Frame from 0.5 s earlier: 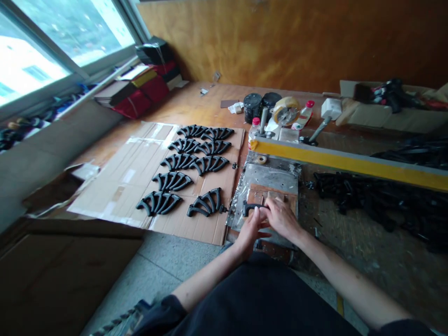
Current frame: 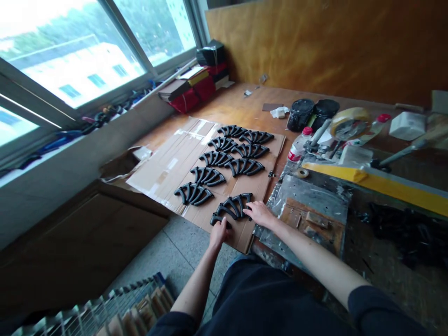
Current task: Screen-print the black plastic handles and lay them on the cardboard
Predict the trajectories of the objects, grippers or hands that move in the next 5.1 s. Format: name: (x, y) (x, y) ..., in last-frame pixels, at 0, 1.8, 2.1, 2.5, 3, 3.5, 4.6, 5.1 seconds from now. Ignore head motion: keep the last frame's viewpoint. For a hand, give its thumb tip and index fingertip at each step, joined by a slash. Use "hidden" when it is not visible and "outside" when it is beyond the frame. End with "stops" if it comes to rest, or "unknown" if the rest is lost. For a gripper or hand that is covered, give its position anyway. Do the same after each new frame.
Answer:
hinged screen-printing frame with yellow-taped edge: (374, 182) (374, 182) (374, 182) (374, 182) (374, 182) outside (327, 233) (332, 237)
small ink-covered squeegee: hidden (355, 164) (355, 164) (355, 164) (355, 164) (355, 164) (337, 250) (347, 223)
black plastic handle: (218, 219) hidden hidden (226, 188) stops
fan-shaped bunch of black plastic handles: (236, 206) hidden (245, 189) stops
black plastic handle: hidden hidden (418, 225) (426, 258) (321, 234) (316, 235) hidden hidden
left hand: (224, 217)/(227, 226) (243, 211)/(240, 213) (245, 212)/(241, 216) (242, 213)/(237, 217) (247, 197)/(246, 198) (299, 169)/(299, 174) (287, 216)/(283, 205) (291, 217)/(285, 204)
right hand: (244, 210)/(247, 207) (406, 262)/(401, 254) (402, 226)/(398, 217) (395, 243)/(395, 239) (318, 232)/(311, 227) (299, 239)/(299, 217) (330, 244)/(320, 244) (324, 222)/(321, 209)

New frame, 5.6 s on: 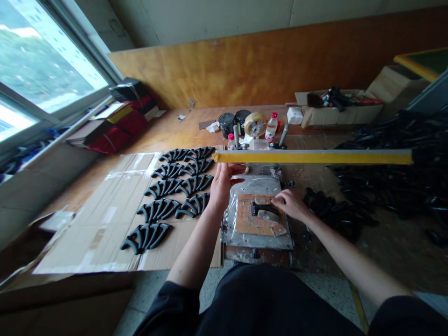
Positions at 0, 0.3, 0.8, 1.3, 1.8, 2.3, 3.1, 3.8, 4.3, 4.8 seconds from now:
hinged screen-printing frame with yellow-taped edge: (301, 156) (294, 165) (294, 165) (301, 162) (269, 208) (268, 208) (273, 210) (297, 162) stops
small ink-covered squeegee: (260, 145) (260, 145) (260, 145) (260, 145) (260, 145) (261, 218) (259, 182) (260, 148) stops
black plastic handle: (265, 208) (244, 220) (205, 229) (206, 231) stops
black plastic handle: hidden hidden (311, 188) (258, 208) hidden hidden hidden (260, 206) (233, 219) (198, 235)
black plastic handle: hidden hidden hidden hidden hidden hidden hidden hidden (319, 199) (263, 210)
left hand: (223, 164)/(233, 164) (249, 213)/(258, 222) (212, 231)/(207, 242) (221, 161)/(237, 170) (240, 213)/(236, 205) (238, 213)/(236, 206) (236, 206)/(234, 198) (254, 205)/(261, 211) unknown
right hand: (277, 197)/(281, 197) (257, 217)/(258, 219) (303, 195)/(307, 195) (267, 212)/(257, 207) (279, 183)/(279, 170) (273, 218)/(267, 220) (269, 179)/(266, 164) (265, 211)/(267, 212) (309, 198)/(313, 205) (274, 209)/(262, 205)

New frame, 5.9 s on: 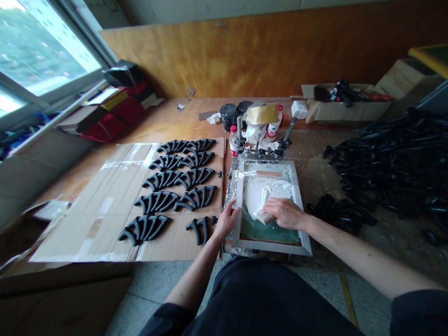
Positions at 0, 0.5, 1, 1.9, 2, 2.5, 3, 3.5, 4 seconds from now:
hinged screen-printing frame with yellow-taped edge: (269, 203) (270, 204) (304, 166) (296, 158) (296, 158) (304, 156) (276, 204) (269, 203) (270, 204)
small ink-covered squeegee: (265, 214) (262, 191) (269, 142) (269, 142) (269, 142) (269, 142) (269, 142) (261, 202) (263, 216)
black plastic handle: hidden hidden (265, 204) (185, 231) (185, 232) (192, 234) stops
black plastic handle: hidden hidden hidden (311, 201) (307, 199) (261, 208) hidden hidden hidden
left hand: (239, 208)/(236, 201) (239, 207)/(236, 199) (224, 161)/(237, 161) (195, 231)/(195, 242) (196, 230)/(195, 241) (224, 156)/(234, 161) (235, 195)/(238, 191) (239, 207)/(236, 200) (239, 207)/(236, 200)
right hand: (272, 211)/(266, 215) (263, 197)/(256, 190) (281, 192)/(285, 195) (308, 207)/(306, 201) (303, 205)/(302, 200) (259, 204)/(262, 203) unknown

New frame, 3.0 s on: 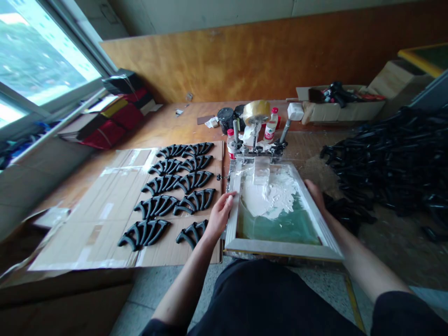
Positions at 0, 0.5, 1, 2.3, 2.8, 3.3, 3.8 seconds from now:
hinged screen-printing frame with yellow-taped edge: (274, 205) (268, 204) (268, 205) (296, 158) (296, 158) (294, 171) (268, 204)
small ink-covered squeegee: (262, 172) (259, 203) (260, 217) (263, 145) stops
black plastic handle: hidden hidden hidden (195, 229) (181, 247) stops
black plastic handle: hidden hidden hidden hidden (282, 192) (258, 208) hidden
left hand: (232, 197)/(236, 193) (238, 209)/(235, 202) (238, 209)/(235, 202) (197, 228)/(204, 235) (192, 222)/(191, 239) (220, 160)/(239, 165) (238, 212)/(233, 202)

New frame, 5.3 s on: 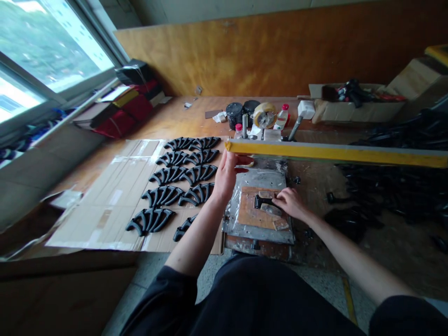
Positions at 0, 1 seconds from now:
hinged screen-printing frame with yellow-taped edge: (322, 152) (275, 149)
black plastic handle: (180, 232) (163, 233)
black plastic handle: (265, 202) (173, 239)
left hand: (229, 151)/(242, 152) (183, 235)/(186, 245)
right hand: (278, 196)/(282, 198) (203, 244)/(203, 233)

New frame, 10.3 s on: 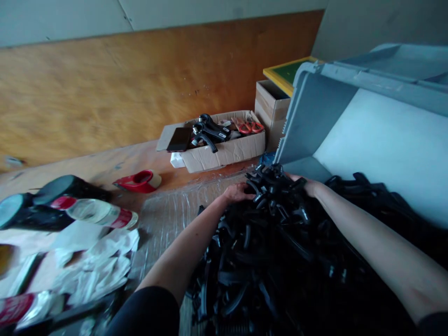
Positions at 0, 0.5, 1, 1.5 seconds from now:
loose heap of black plastic handles: (273, 187) (212, 251) outside outside
right hand: (278, 176)/(272, 183) (229, 248)/(221, 223) outside unknown

